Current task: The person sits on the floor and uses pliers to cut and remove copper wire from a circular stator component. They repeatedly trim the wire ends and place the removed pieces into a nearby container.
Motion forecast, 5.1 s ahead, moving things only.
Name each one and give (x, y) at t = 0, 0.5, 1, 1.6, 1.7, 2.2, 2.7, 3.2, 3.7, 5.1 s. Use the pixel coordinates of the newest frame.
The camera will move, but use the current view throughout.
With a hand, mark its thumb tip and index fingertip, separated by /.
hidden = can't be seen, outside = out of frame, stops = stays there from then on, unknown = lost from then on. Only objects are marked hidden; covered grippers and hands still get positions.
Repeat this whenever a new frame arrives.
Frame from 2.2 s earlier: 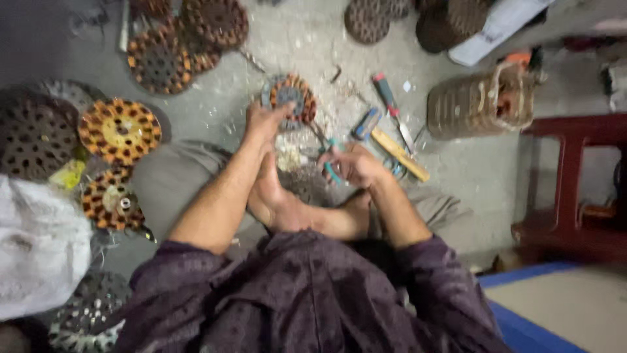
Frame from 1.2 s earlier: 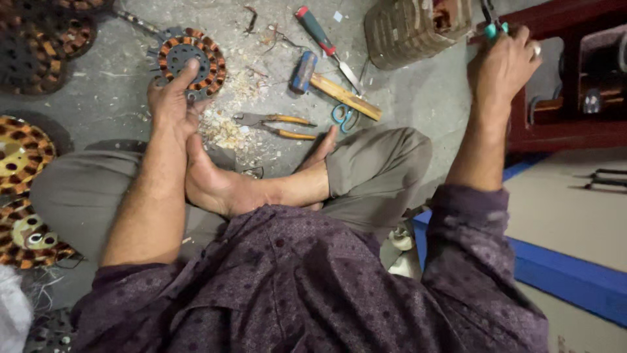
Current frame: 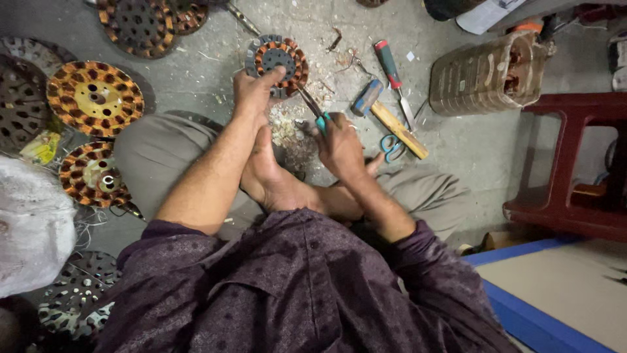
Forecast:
grey stator with copper windings: (276, 66) (286, 71) (299, 80) (280, 65) (277, 65) (276, 67) (278, 70) (278, 72) (289, 75) (272, 71)
teal-handled long-nose pliers: (318, 114) (327, 117) (364, 130) (518, 99) (513, 98) (331, 103) (325, 110) (315, 109) (333, 120) (400, 106)
small copper wire coil: (299, 84) (308, 91) (350, 99) (508, 75) hidden hidden hidden hidden hidden hidden
small copper wire coil: hidden hidden hidden hidden hidden hidden hidden (297, 89) (312, 94) hidden
left hand: (283, 65)/(279, 62) (292, 74)/(287, 65) (301, 89)/(295, 76) (283, 68)/(278, 59) (284, 68)/(276, 57) (282, 71)/(276, 66) (287, 70)/(282, 67) (287, 73)/(281, 71) (296, 80)/(292, 71) (279, 74)/(268, 61)
right hand: (315, 129)/(324, 119) (321, 130)/(332, 133) (369, 136)/(357, 143) (519, 114)/(527, 116) (513, 110)/(519, 109) (342, 120)/(344, 106) (327, 130)/(335, 121) (319, 129)/(325, 124) (338, 126)/(330, 139) (404, 131)/(411, 113)

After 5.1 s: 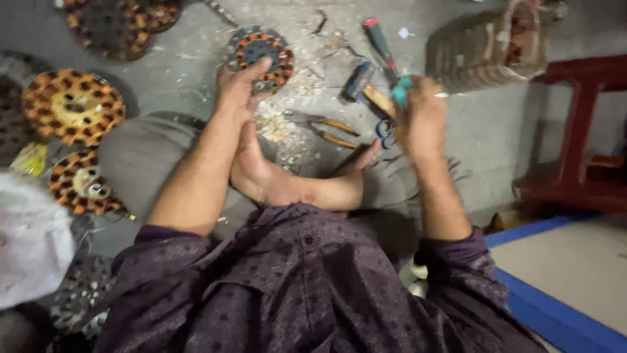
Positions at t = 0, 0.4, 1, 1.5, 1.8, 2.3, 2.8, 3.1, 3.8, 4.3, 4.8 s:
grey stator with copper windings: (261, 60) (269, 59) (271, 59) (275, 63) (295, 69) (256, 57) (261, 57) (265, 58) (270, 52) (272, 56) (286, 68)
teal-handled long-nose pliers: (398, 86) (322, 92) (318, 104) (315, 106) (357, 109) (551, 64) (369, 104) (324, 97) (313, 107) (312, 103) (371, 118)
small copper wire coil: hidden hidden hidden (296, 84) (346, 75) hidden hidden hidden hidden hidden hidden
small copper wire coil: hidden hidden hidden hidden hidden hidden hidden hidden hidden (296, 80) (353, 90)
left hand: (268, 63)/(257, 49) (274, 62)/(268, 53) (276, 64)/(270, 53) (282, 69)/(275, 53) (293, 80)/(283, 54) (252, 54)/(254, 53) (265, 60)/(257, 50) (269, 61)/(264, 53) (273, 59)/(264, 51) (280, 62)/(275, 54) (289, 74)/(278, 60)
right hand: (403, 113)/(410, 93) (335, 106)/(333, 92) (315, 123)/(325, 107) (313, 122)/(322, 119) (365, 108)/(348, 119) (540, 78)/(548, 79) (381, 123)/(379, 99) (335, 116)/(333, 97) (313, 125)/(322, 112) (311, 118)/(323, 117) (374, 128)/(368, 134)

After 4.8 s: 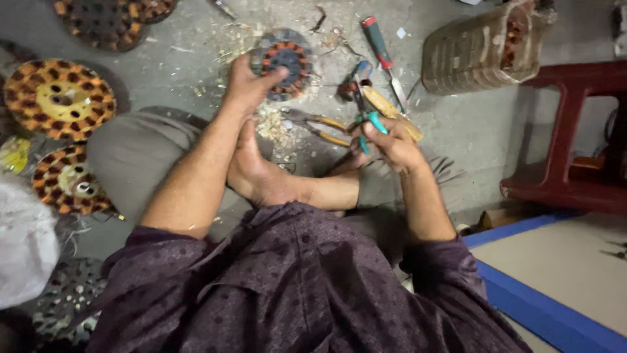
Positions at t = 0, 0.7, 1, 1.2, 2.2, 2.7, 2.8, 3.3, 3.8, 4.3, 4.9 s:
grey stator with copper windings: (282, 65) (253, 53) (260, 54) (265, 54) (286, 66) (247, 57) (245, 58) (249, 56) (269, 66) (262, 52) (270, 60)
teal-handled long-nose pliers: (366, 118) (478, 77) (327, 100) (318, 95) (360, 104) (518, 78) (510, 78) (358, 105) (346, 108) stops
yellow-handled cutting pliers: (318, 125) (318, 125) (318, 125) (318, 125) (318, 125) (318, 125) (318, 125) (318, 125) (318, 118) (312, 114) (303, 91)
small copper wire coil: hidden hidden hidden hidden (344, 69) (508, 48) hidden hidden hidden hidden hidden
left hand: (284, 71)/(274, 57) (260, 58)/(253, 47) (267, 60)/(260, 51) (271, 60)/(261, 53) (290, 78)/(281, 61) (253, 53)/(243, 44) (252, 54)/(241, 48) (260, 48)/(241, 27) (260, 73)/(255, 38) (260, 66)/(251, 43) (263, 72)/(263, 52)
right hand: (369, 128)/(363, 134) (462, 96)/(476, 87) (334, 115)/(336, 99) (330, 111)/(331, 93) (361, 108)/(353, 118) (506, 98)/(522, 85) (488, 99)/(504, 89) (354, 118)/(358, 109) (326, 135)/(324, 123) (305, 143)/(317, 139) (294, 119)/(289, 104)

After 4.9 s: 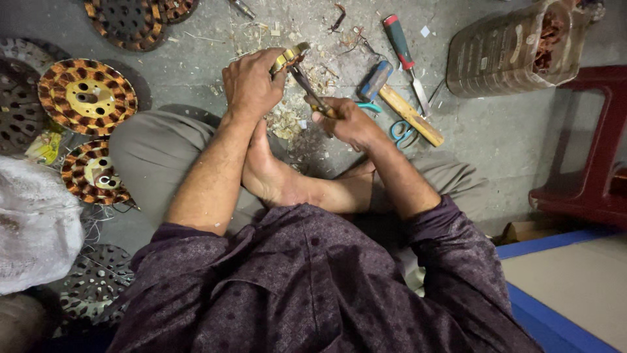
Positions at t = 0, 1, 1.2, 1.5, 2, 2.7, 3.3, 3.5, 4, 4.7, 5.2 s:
grey stator with copper windings: (289, 59) (291, 67) (285, 61) (285, 58) (288, 58) (294, 68) (289, 61) (290, 60) (293, 62) (295, 72) (292, 62)
left hand: (281, 71)/(282, 50) (281, 79)/(287, 58) (283, 73)/(283, 50) (284, 69)/(281, 48) (286, 69)/(285, 48) (284, 76)/(292, 55) (286, 73)/(286, 50) (289, 70)/(287, 53) (289, 71)/(290, 53) (289, 80)/(294, 59) (289, 77)/(290, 52)
right hand: (311, 118)/(307, 103) (300, 111)/(314, 112) (296, 105)/(311, 103) (309, 107)/(321, 113) (313, 119)/(310, 106) (310, 115)/(323, 96) (303, 108)/(323, 107) (309, 109)/(324, 120) (314, 120)/(314, 114) (303, 119)/(318, 122) (310, 105)/(328, 111)

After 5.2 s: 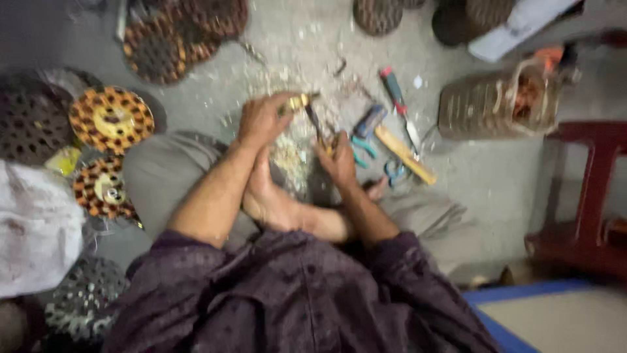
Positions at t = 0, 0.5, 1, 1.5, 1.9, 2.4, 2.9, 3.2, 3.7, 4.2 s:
right hand: (313, 142)/(329, 148) (317, 153)/(314, 140) (318, 148)/(320, 138) (302, 149)/(320, 153) (306, 140)/(324, 141) (321, 150)/(318, 142) (320, 153)/(320, 142) (319, 145)/(323, 133) (302, 147)/(319, 152) (313, 135)/(328, 150)

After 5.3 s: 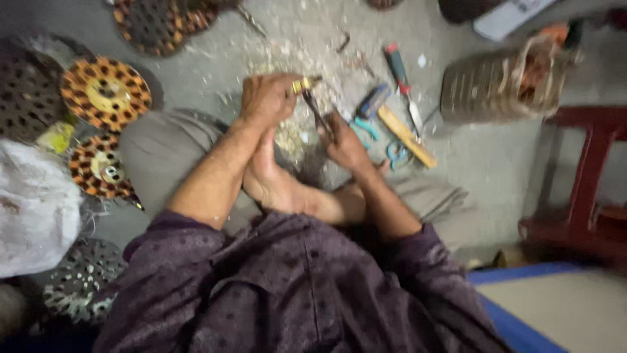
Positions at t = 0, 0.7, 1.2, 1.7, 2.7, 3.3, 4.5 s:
left hand: (295, 92)/(303, 78) (288, 94)/(294, 74) (293, 88)/(296, 68) (295, 86)/(299, 67) (290, 95)/(297, 75) (294, 85)/(292, 69) (295, 97)/(304, 77)
right hand: (318, 129)/(322, 118) (300, 124)/(316, 127) (316, 126)/(323, 133) (319, 134)/(317, 124) (302, 127)/(318, 129) (318, 126)/(323, 133) (309, 133)/(323, 136)

